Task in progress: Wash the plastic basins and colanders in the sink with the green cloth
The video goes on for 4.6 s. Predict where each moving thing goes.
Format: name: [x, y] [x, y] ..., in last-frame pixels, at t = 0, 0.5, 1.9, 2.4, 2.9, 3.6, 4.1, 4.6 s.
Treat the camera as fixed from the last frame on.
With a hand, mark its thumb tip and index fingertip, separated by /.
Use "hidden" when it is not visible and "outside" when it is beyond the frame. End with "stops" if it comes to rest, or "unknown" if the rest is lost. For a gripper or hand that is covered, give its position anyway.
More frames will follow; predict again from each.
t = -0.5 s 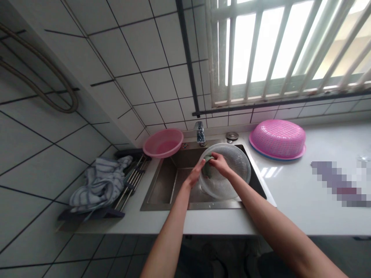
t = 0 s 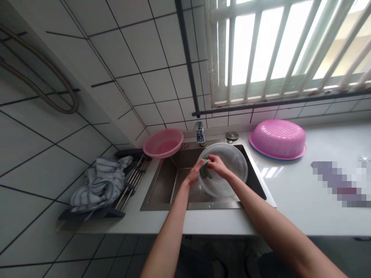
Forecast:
translucent white plastic colander: [223, 171] [221, 170] [218, 163] [224, 171] [222, 171] [224, 173] [224, 172] [223, 170]
green cloth: [206, 168] [205, 168] [206, 171] [203, 172] [202, 173] [207, 165] [206, 165] [207, 159]
right hand: [207, 165]/[205, 164] [204, 165]/[203, 163] [205, 170]/[201, 167] [204, 173]/[202, 170] [205, 174]/[203, 173] [208, 164]/[207, 162] [205, 164]/[206, 163] [208, 156]/[209, 155]

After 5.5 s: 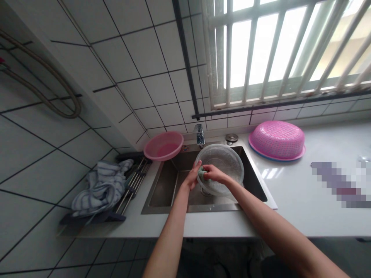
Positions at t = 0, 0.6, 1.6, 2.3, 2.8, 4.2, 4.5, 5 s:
green cloth: [202, 175] [205, 169] [207, 165] [200, 176] [202, 175] [205, 169] [201, 173] [201, 174]
right hand: [203, 177]/[200, 174] [206, 167]/[205, 165] [207, 162]/[208, 160] [200, 177]/[200, 175] [201, 175]/[201, 174] [205, 167]/[205, 169] [203, 173]/[203, 175] [201, 175]/[201, 176]

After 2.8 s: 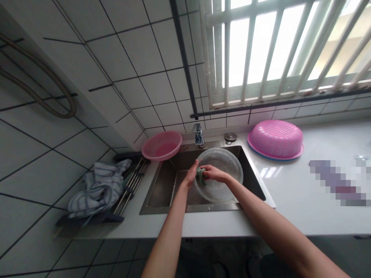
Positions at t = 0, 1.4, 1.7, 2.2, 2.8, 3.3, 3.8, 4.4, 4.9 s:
translucent white plastic colander: [219, 175] [221, 173] [220, 172] [221, 174] [221, 175] [222, 175] [221, 174] [225, 171] [221, 171]
green cloth: [201, 175] [204, 169] [200, 173] [199, 174] [203, 170] [203, 172] [204, 168] [211, 160] [206, 163]
right hand: [200, 176]/[200, 174] [204, 167]/[204, 169] [201, 173]/[202, 175] [200, 175]/[200, 176] [203, 169]/[202, 171] [203, 168]/[203, 170] [205, 164]/[203, 164] [212, 155]/[211, 156] [207, 160]/[205, 160]

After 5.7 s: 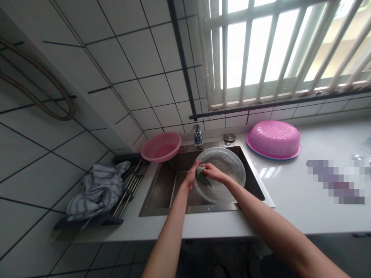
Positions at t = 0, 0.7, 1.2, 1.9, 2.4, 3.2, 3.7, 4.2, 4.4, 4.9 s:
translucent white plastic colander: [220, 175] [223, 174] [224, 176] [222, 178] [222, 177] [215, 168] [219, 176] [219, 175] [222, 174] [222, 174]
green cloth: [201, 175] [206, 166] [204, 171] [204, 172] [205, 167] [202, 176] [200, 177] [201, 174] [209, 164] [210, 163]
right hand: [202, 172]/[201, 174] [206, 164]/[205, 166] [205, 169]/[204, 171] [203, 168]/[203, 170] [207, 162]/[206, 163] [201, 176]/[199, 177] [201, 175]/[200, 176] [201, 173]/[199, 173] [212, 159]/[210, 159] [213, 158]/[209, 157]

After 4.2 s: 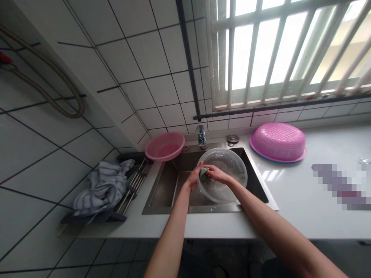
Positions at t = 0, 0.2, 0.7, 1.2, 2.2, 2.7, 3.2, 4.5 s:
green cloth: [204, 174] [212, 164] [212, 163] [212, 164] [207, 165] [204, 168] [203, 177] [212, 169]
right hand: [204, 173]/[202, 173] [215, 159]/[212, 159] [215, 159]/[212, 157] [216, 163]/[214, 161] [211, 167]/[206, 163] [206, 174]/[202, 169] [205, 179]/[200, 177] [216, 166]/[214, 164]

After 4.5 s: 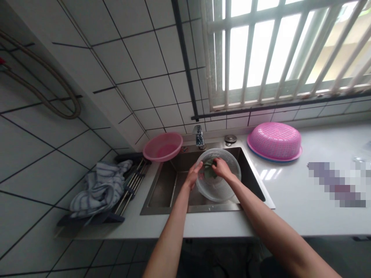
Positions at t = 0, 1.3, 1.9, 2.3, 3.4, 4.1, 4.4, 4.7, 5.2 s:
translucent white plastic colander: [218, 175] [207, 181] [209, 184] stops
green cloth: [210, 168] [209, 157] [210, 165] [206, 163] [213, 164] [209, 164] [207, 165] [214, 161] [212, 162]
left hand: [202, 162]/[204, 161] [204, 170]/[203, 165] [199, 166]/[200, 159] [200, 166]/[203, 163] [201, 166]/[202, 164] [199, 164]/[199, 164] [204, 166]/[205, 167] [198, 164]/[197, 164] [201, 166]/[201, 165]
right hand: [213, 165]/[212, 164] [207, 168]/[201, 166] [212, 165]/[209, 163] [211, 165]/[206, 164] [214, 165]/[210, 162] [211, 164]/[208, 162] [211, 166]/[206, 165] [215, 161]/[211, 159] [214, 163]/[210, 162]

